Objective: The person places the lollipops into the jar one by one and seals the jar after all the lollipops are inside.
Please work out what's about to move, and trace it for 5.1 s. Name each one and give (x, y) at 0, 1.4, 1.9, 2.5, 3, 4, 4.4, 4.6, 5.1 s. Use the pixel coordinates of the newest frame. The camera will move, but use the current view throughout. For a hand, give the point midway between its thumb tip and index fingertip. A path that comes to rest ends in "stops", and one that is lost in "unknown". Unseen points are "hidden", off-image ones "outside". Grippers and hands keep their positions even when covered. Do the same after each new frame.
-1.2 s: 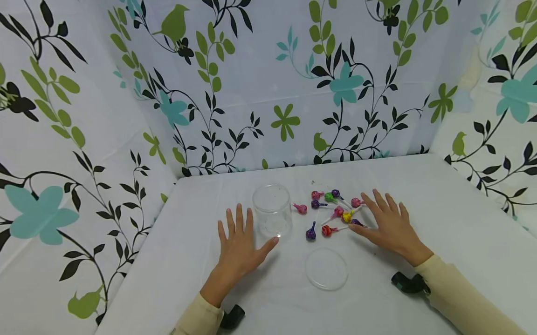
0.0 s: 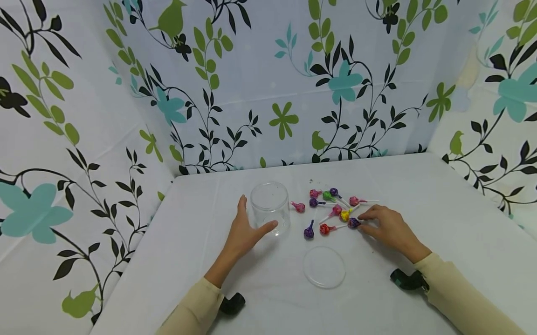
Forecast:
purple lollipop: (353, 223) (350, 218) (339, 204) (319, 194) (305, 189) (283, 192) (274, 195) (272, 197) (268, 207)
left hand: (256, 207) (271, 208) stops
right hand: (354, 223) (352, 222) (341, 208) (321, 198) (307, 193) (285, 195) (276, 199) (274, 200) (270, 199)

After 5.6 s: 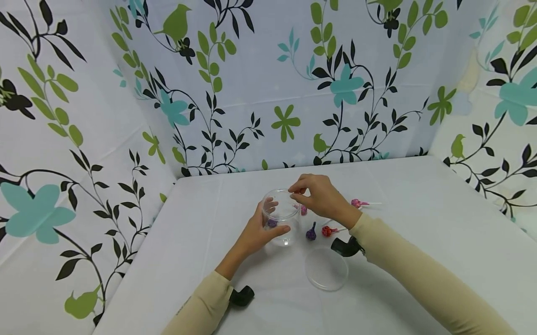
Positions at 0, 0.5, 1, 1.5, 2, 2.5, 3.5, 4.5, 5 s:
right hand: (286, 195) (297, 195) (304, 200) (304, 211) (304, 216) (305, 221) (308, 228) (308, 228) (311, 222)

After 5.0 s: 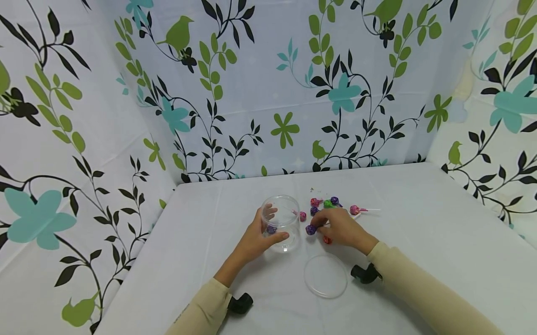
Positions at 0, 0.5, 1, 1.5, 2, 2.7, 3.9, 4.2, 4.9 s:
purple lollipop: (310, 230) (313, 223) (316, 212) (314, 203) (305, 199) (290, 201) (272, 219) (274, 230) (274, 230)
right hand: (310, 228) (312, 222) (315, 214) (314, 203) (304, 197) (290, 200) (275, 203) (281, 200) (310, 196)

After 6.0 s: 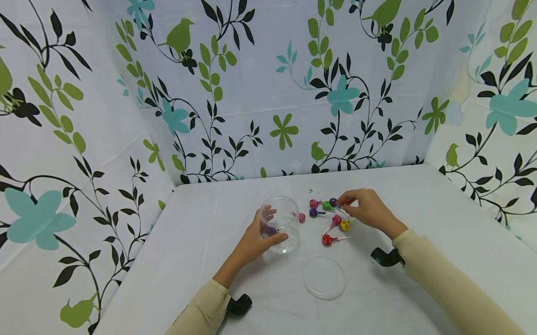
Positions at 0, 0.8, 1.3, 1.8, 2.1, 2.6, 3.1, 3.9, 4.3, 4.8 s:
yellow lollipop: (345, 225) (345, 225) (345, 225) (345, 225) (344, 223) (344, 224) (344, 223) (333, 210) (329, 206) (322, 202)
right hand: (335, 206) (340, 210) (340, 215) (340, 218) (341, 219) (341, 222) (343, 221) (332, 210) (328, 206) (322, 202)

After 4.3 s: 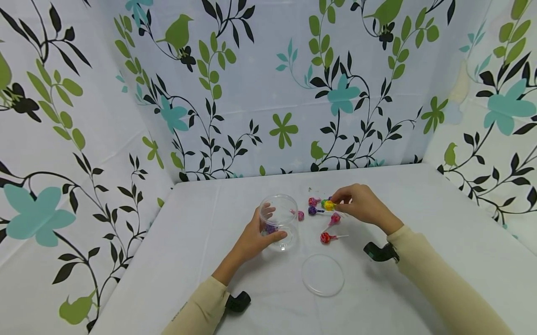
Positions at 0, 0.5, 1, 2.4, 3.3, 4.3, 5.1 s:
yellow lollipop: (329, 206) (322, 201) (312, 199) (284, 202) (275, 208) (269, 233) (269, 233)
right hand: (328, 205) (322, 201) (312, 200) (283, 202) (274, 208) (285, 203) (308, 200)

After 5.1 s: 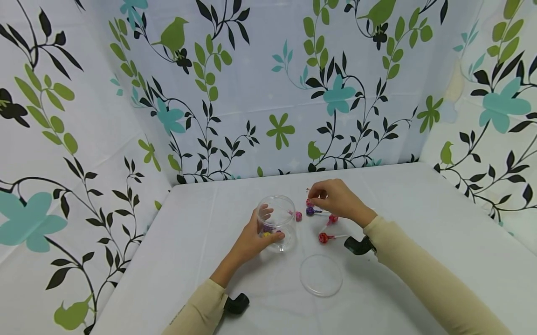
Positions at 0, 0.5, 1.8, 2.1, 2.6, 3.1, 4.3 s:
purple lollipop: (310, 211) (310, 211) (310, 211) (310, 211) (311, 210) (310, 207) (289, 192)
right hand: (306, 201) (310, 202) (312, 211) (314, 212) (315, 211) (314, 208) (295, 195)

